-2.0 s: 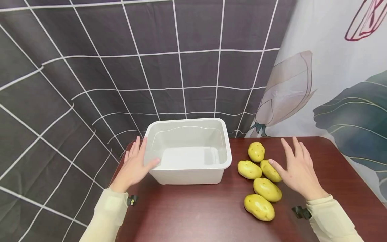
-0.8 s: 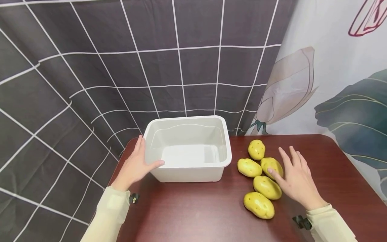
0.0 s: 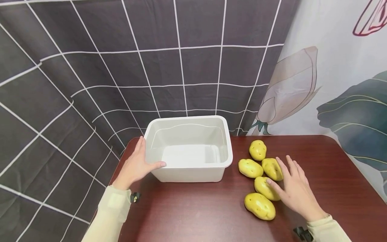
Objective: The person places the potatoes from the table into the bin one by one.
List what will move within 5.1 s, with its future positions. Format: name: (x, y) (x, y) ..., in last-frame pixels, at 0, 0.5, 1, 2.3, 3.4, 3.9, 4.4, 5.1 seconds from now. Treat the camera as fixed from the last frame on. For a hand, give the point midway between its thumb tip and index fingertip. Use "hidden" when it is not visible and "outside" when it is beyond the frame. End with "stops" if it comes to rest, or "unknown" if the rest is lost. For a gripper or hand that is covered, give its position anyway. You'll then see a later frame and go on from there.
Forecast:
right hand: (276, 170) (273, 172) (273, 177) (270, 188) (271, 191) (272, 190) (273, 190) (272, 187)

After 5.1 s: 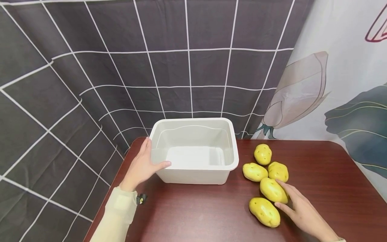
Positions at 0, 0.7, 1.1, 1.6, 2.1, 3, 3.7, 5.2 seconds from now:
yellow oval potato: (274, 191) (272, 186) (273, 183) (274, 182) (270, 179) (269, 174) (267, 172) (261, 161)
right hand: (278, 192) (277, 187) (277, 185) (278, 183) (275, 181) (273, 177) (272, 174) (267, 165)

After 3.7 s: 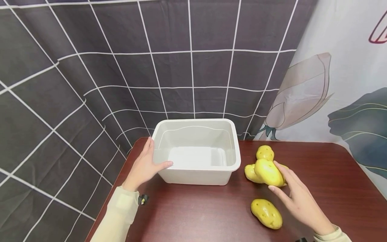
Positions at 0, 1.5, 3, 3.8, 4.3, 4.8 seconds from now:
yellow oval potato: (269, 173) (263, 162) (253, 151) (247, 148) (242, 147) (237, 146)
right hand: (274, 175) (269, 166) (259, 153) (252, 150) (247, 149) (242, 149)

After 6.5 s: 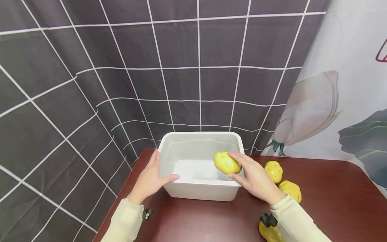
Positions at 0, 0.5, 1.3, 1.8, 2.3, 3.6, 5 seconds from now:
yellow oval potato: (227, 163) (227, 163) (191, 176) stops
right hand: (231, 165) (231, 165) (232, 163) (245, 166) (259, 175) (275, 209) (274, 229)

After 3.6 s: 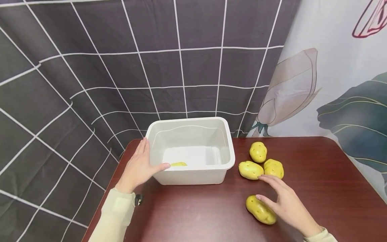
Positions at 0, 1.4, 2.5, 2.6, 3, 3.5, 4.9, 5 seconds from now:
right hand: (261, 188) (260, 207) (260, 213) (261, 212) (262, 213) (262, 212) (263, 206) (263, 206)

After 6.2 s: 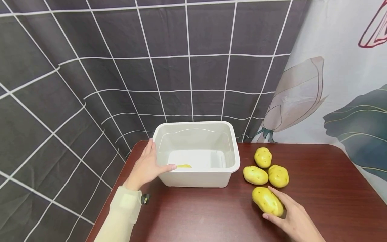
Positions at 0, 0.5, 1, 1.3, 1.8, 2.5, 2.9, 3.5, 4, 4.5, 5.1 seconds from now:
long yellow potato: (267, 202) (267, 198) (266, 196) (265, 194) (265, 191) (264, 185) (263, 183) (264, 179) (264, 175) (262, 171) (261, 166)
right hand: (268, 202) (268, 199) (267, 197) (267, 194) (267, 191) (267, 186) (266, 184) (267, 180) (267, 176) (265, 171) (264, 166)

